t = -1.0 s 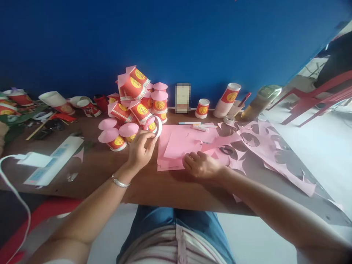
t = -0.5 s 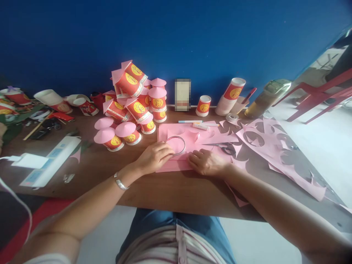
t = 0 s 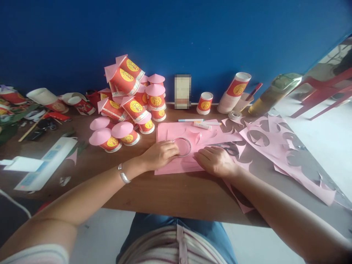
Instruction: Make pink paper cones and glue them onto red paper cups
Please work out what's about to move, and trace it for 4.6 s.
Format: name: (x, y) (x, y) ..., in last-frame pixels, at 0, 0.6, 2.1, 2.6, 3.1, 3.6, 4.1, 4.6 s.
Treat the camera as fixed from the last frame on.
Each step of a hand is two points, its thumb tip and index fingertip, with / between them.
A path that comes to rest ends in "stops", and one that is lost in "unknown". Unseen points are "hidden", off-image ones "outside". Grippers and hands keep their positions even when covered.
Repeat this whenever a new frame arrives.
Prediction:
black-handled scissors: (230, 149) (230, 149) (224, 146) (226, 144) (229, 141) (222, 137) stops
white marker with orange end: (200, 125) (200, 125) (200, 125) (200, 125) (200, 125) (200, 125) (201, 126) (194, 132)
orange marker cap: hidden hidden hidden hidden hidden hidden (189, 120) (178, 135)
left hand: (180, 156)/(179, 156) (169, 144)/(173, 141) (175, 141)/(179, 136) (173, 138)/(177, 136) (174, 138)/(176, 137) (173, 137)/(176, 136) (176, 137)/(174, 127) (181, 137)/(177, 141)
right hand: (197, 156)/(201, 160) (201, 148)/(199, 148) (237, 148)/(234, 152) unknown

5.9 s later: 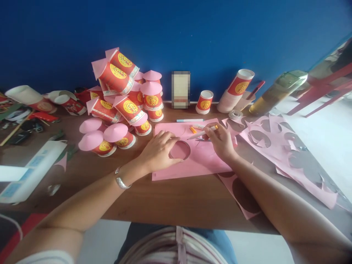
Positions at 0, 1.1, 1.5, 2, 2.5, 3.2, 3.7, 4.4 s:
white marker with orange end: (200, 134) (196, 134) (195, 134) (197, 138) (200, 152) (192, 172) (187, 175) (180, 175)
right hand: (205, 126)/(205, 131) (198, 128)/(197, 133) (195, 127)/(196, 134) (199, 133)/(199, 138) (201, 153)/(200, 153) (193, 177)/(193, 178) (188, 181)/(188, 184) (181, 184)/(181, 184)

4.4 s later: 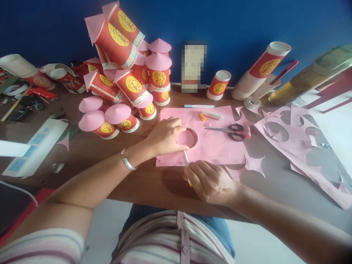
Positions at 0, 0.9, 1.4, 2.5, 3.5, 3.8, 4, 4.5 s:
white marker with orange end: (187, 164) (182, 161) (180, 160) (185, 160) (196, 108) (175, 116) (171, 120) (166, 120)
right hand: (187, 173)/(187, 173) (183, 175)/(181, 173) (182, 176)/(177, 172) (189, 174)/(184, 172) (195, 93)/(203, 102) (167, 105)/(177, 107) (163, 116)/(172, 117) (162, 128)/(170, 125)

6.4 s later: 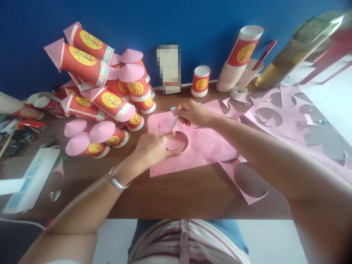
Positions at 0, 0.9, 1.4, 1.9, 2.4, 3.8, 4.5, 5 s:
white tape ring: (177, 142) (178, 142) (173, 142) (166, 134) (135, 157) (109, 165) stops
white marker with orange end: (175, 120) (211, 112) (192, 113) (194, 113) (192, 114) (203, 100) (197, 109) (189, 118)
orange marker cap: (190, 118) (190, 118) (190, 118) (190, 118) (190, 118) (190, 118) (180, 113) (174, 119)
left hand: (179, 151)/(172, 134) (179, 152)/(171, 132) (175, 151)/(170, 130) (169, 146)/(159, 118) (140, 164)/(134, 146) (164, 143)/(168, 134) (180, 117)/(177, 116) (177, 122)/(172, 119)
right hand: (172, 112)/(181, 119) (217, 104)/(213, 112) (198, 115)/(198, 114) (198, 114)/(197, 114) (198, 112)/(196, 114) (209, 106)/(208, 104) (205, 110)/(204, 111) (198, 117)/(198, 118)

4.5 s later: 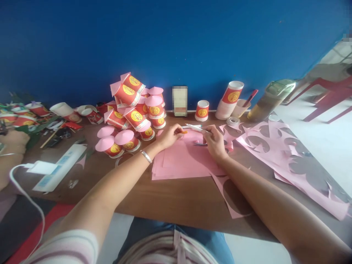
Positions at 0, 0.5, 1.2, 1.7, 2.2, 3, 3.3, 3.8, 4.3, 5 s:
white marker with orange end: (197, 129) (188, 135) (183, 143) (188, 132) (185, 133) (187, 134) (188, 135) (192, 134) stops
orange marker cap: (184, 131) (178, 135) (174, 141) (182, 127) (179, 130) (180, 130) (180, 132) (184, 132) stops
left hand: (184, 134)/(182, 133) (180, 137)/(177, 135) (175, 136)/(175, 133) (169, 149)/(166, 141) (174, 152)/(170, 133) (176, 153)/(174, 142) (177, 155)/(174, 146) (177, 154)/(174, 144) (177, 154)/(175, 145) (171, 143)/(170, 135)
right hand: (203, 131)/(202, 131) (197, 135)/(197, 136) (189, 144)/(187, 144) (197, 136)/(192, 131) (195, 137)/(192, 136) (196, 137)/(192, 135) (196, 137)/(193, 134) (202, 136)/(199, 132) (202, 139)/(201, 139) (215, 148)/(208, 149)

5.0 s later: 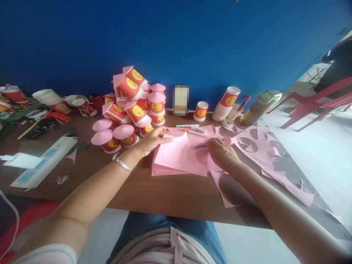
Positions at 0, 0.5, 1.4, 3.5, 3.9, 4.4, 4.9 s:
black-handled scissors: (205, 146) (207, 145) (210, 146) (192, 166) (195, 159) stops
pink paper piece with scalloped edge: (179, 153) (188, 163) (182, 156) hidden (177, 142) stops
left hand: (173, 139)/(171, 132) (175, 162)/(173, 152) (177, 152)/(173, 153) unknown
right hand: (212, 147)/(205, 147) (212, 145)/(207, 144) (219, 147)/(211, 144) (192, 175)/(186, 177) (196, 164)/(189, 168) (196, 162)/(193, 170) (195, 161)/(195, 174)

